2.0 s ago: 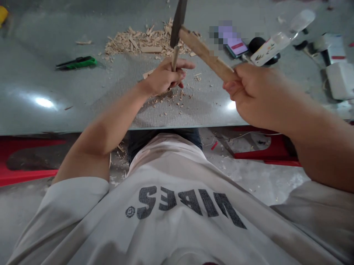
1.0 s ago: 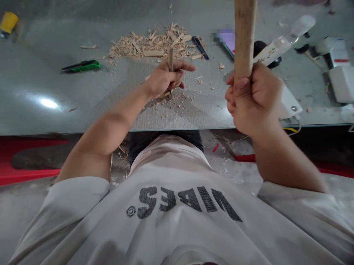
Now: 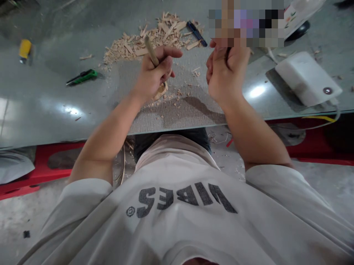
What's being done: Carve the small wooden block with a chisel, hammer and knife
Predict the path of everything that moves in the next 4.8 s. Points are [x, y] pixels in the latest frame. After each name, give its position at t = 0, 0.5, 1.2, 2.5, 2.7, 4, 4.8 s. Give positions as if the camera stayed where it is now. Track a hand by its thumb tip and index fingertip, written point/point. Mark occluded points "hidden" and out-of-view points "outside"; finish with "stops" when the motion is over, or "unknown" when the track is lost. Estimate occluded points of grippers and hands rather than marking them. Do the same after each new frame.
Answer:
hammer with wooden handle: [227, 3] [222, 14] [193, 30] [229, 21] [230, 18] hidden [210, 32]
slim chisel: [154, 59] [160, 61] [166, 59] [165, 60] [165, 60] [152, 57] [158, 60]
left hand: [170, 54]/[178, 57] [171, 62]/[183, 60] [173, 62]/[183, 52] [174, 66]/[184, 73] [172, 65]/[184, 52] [169, 60]/[177, 48] [181, 62]/[188, 62]

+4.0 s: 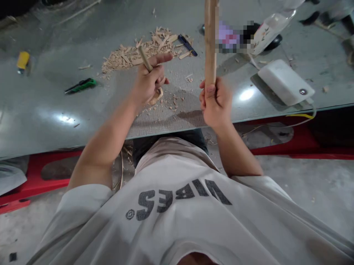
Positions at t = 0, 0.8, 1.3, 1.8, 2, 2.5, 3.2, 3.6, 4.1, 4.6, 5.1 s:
hammer with wooden handle: hidden [198, 44] [186, 48] [188, 46] outside [190, 47] [182, 53] outside outside outside outside
slim chisel: [148, 66] [153, 68] [158, 67] [164, 66] stops
left hand: [163, 67]/[170, 57] [175, 69]/[180, 69] unknown

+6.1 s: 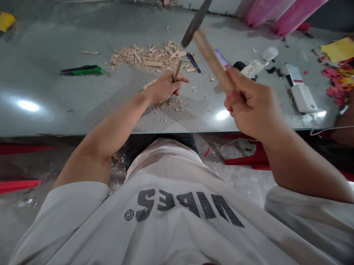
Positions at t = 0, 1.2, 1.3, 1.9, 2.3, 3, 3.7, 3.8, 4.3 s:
hammer with wooden handle: [211, 59] [205, 69] [229, 44] [219, 68] [220, 69] [217, 69] [223, 49] [216, 52] [237, 43]
slim chisel: [176, 74] [176, 75] [175, 76] [168, 66] [167, 69] [167, 70] [169, 70] stops
left hand: [179, 84]/[189, 86] [180, 85]/[188, 86] [179, 84]/[189, 85] [178, 70]/[187, 70] [174, 78]/[186, 75] [174, 79]/[184, 78] [179, 81]/[183, 82] stops
right hand: [222, 92]/[221, 68] [222, 96]/[217, 73] [229, 92]/[228, 63] [210, 104]/[215, 83] [211, 104]/[213, 87] [211, 107]/[212, 86] [222, 91]/[218, 62] [223, 91]/[220, 61] [222, 91]/[223, 58]

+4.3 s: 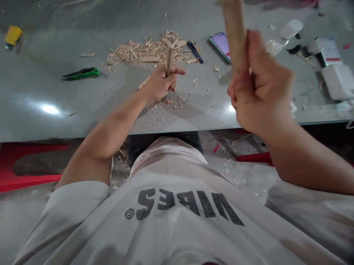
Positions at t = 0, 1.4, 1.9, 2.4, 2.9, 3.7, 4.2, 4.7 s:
hammer with wooden handle: [235, 26] hidden [210, 38] [233, 39] [217, 60] [214, 63] [216, 60] [208, 46]
slim chisel: [168, 66] [168, 67] [166, 70] [168, 73] [164, 73] [165, 72] [165, 74] [167, 69]
left hand: [179, 76]/[183, 78] [178, 78]/[183, 79] [176, 78]/[184, 78] [177, 79]/[182, 57] [171, 75]/[158, 32] [173, 74]/[165, 30] [173, 84]/[171, 48] [180, 77]/[178, 45]

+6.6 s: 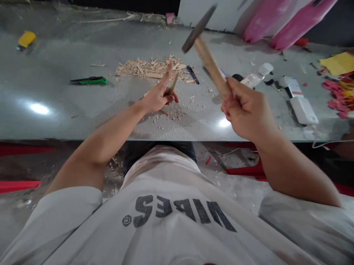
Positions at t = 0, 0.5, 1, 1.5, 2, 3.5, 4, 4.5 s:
hammer with wooden handle: [211, 66] [198, 86] [213, 68] [228, 59] [215, 81] [214, 84] [206, 81] [212, 65]
left hand: [177, 98]/[179, 65] [178, 98]/[177, 65] [178, 99]/[178, 66] [177, 100]/[175, 67] [176, 91]/[172, 59] [176, 93]/[177, 63] [176, 94]/[175, 60] [177, 97]/[175, 61]
right hand: [215, 96]/[213, 96] [209, 106]/[206, 94] [216, 105]/[215, 87] [224, 102]/[222, 84] [206, 113]/[206, 98] [205, 110]/[203, 98] [211, 105]/[208, 100] [217, 97]/[216, 92]

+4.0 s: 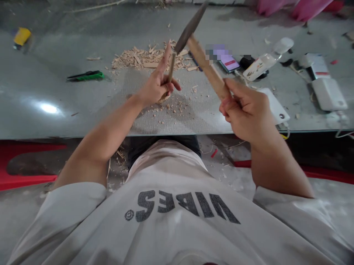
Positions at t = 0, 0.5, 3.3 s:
hammer with wooden handle: [207, 66] [214, 45] [225, 51]
slim chisel: [171, 71] [174, 73] [174, 80]
left hand: [177, 85]/[173, 46] [177, 88]/[174, 47] [171, 78]/[173, 42]
right hand: [214, 94]/[211, 89] [220, 84]/[220, 79] [227, 79]/[231, 93]

